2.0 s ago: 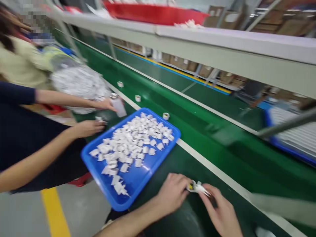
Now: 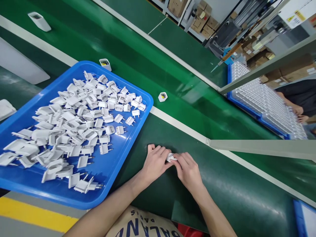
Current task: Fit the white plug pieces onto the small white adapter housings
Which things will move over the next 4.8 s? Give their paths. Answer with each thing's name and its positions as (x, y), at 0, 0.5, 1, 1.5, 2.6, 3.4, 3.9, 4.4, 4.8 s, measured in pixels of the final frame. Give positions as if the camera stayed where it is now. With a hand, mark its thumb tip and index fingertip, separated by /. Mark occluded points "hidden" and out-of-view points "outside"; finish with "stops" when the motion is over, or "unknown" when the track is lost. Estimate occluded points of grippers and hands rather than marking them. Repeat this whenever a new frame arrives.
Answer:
white adapter housing: (170, 158) (170, 159) (171, 157) (215, 171) (215, 171) hidden hidden hidden hidden
white two-pin plug piece: (173, 157) (172, 158) (172, 157) (218, 180) hidden hidden hidden hidden hidden
white adapter housing: (162, 97) (162, 97) (162, 97) (162, 97) (162, 97) (169, 164) (166, 161) (164, 164) (164, 163)
white two-pin plug piece: hidden hidden hidden hidden (172, 184) (191, 174) (174, 164) (167, 163) (168, 164)
left hand: (173, 157)/(169, 156) (174, 158)/(169, 156) (173, 157)/(169, 156) (101, 154)/(99, 141) (168, 183)/(168, 177) (168, 166)/(167, 158) (165, 163)/(166, 157) (166, 163)/(162, 163) (166, 162)/(161, 163)
right hand: (174, 159)/(170, 158) (175, 158)/(170, 158) (174, 158)/(169, 159) (211, 157)/(217, 148) (169, 181)/(167, 172) (188, 174)/(186, 164) (175, 167)/(175, 162) (168, 163)/(166, 162) (169, 164)/(167, 164)

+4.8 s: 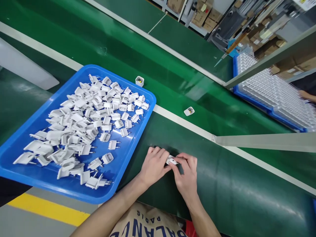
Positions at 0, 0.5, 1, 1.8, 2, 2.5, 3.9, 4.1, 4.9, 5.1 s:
white adapter housing: (169, 160) (169, 157) (215, 165) (264, 193) hidden hidden hidden hidden hidden hidden
white two-pin plug piece: (173, 161) (172, 161) (221, 165) hidden hidden hidden hidden hidden hidden hidden
white adapter housing: (189, 111) (189, 111) (189, 111) (169, 154) (172, 156) (174, 158) (172, 160) (173, 158) (240, 181) (240, 181)
white two-pin plug piece: hidden hidden hidden (147, 158) (169, 165) (180, 156) (174, 161) (173, 158) (247, 182) (247, 182)
white adapter housing: (140, 81) (140, 81) (140, 81) (140, 81) (140, 81) (140, 81) (140, 81) (140, 81) (212, 125) (182, 133)
left hand: (171, 160)/(166, 161) (171, 159)/(166, 161) (158, 163)/(157, 152) (146, 165)/(143, 154) (171, 172)/(168, 160) (174, 158)/(175, 153) (176, 160)/(170, 160) (177, 161)/(172, 158) (123, 161)/(126, 153) (102, 168)/(102, 158)
right hand: (174, 161)/(172, 161) (174, 160)/(171, 161) (217, 164)/(220, 164) (169, 156)/(170, 143) (173, 174)/(170, 162) (182, 159)/(180, 154) (178, 161)/(171, 159) (179, 160)/(173, 159) (205, 120)/(207, 119) (184, 135)/(181, 131)

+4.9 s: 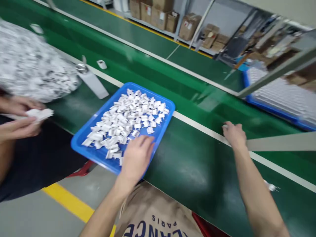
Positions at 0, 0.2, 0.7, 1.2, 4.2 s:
white adapter housing: (225, 126) (197, 132) (193, 141) (189, 147) (237, 158)
white two-pin plug piece: hidden hidden (188, 170) (195, 150) (245, 159)
left hand: (154, 145)/(156, 141) (135, 154)/(135, 147) (192, 167)/(190, 162) (191, 150)/(189, 145) unknown
right hand: (217, 121)/(220, 122) (200, 134)/(196, 131) (196, 169)/(192, 161) (197, 147)/(195, 144) (231, 176)/(227, 174)

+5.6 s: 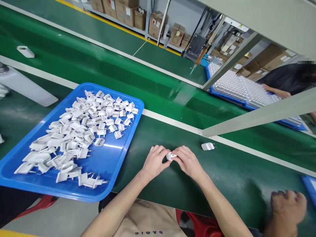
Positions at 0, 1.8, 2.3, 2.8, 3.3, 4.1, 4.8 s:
white adapter housing: (169, 156) (207, 145) (207, 145) hidden hidden hidden hidden
white adapter housing: (26, 51) (57, 47) (85, 48) (164, 166) (166, 163) (166, 163) (163, 166)
white two-pin plug piece: hidden hidden hidden hidden hidden (181, 166) (165, 163)
left hand: (169, 158)/(170, 154) (85, 60)/(78, 54) (101, 66)/(102, 74) (162, 174)/(171, 163) (86, 173)/(89, 161) (171, 173)/(167, 154) (166, 165)/(164, 162)

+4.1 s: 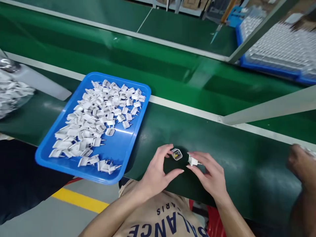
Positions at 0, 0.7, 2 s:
white two-pin plug piece: (193, 160) (175, 155) (178, 155)
left hand: (181, 167)/(176, 146) (176, 157)/(175, 153) (176, 155)/(172, 162)
right hand: (188, 163)/(187, 156) (178, 159)/(173, 150) (179, 157)/(176, 160)

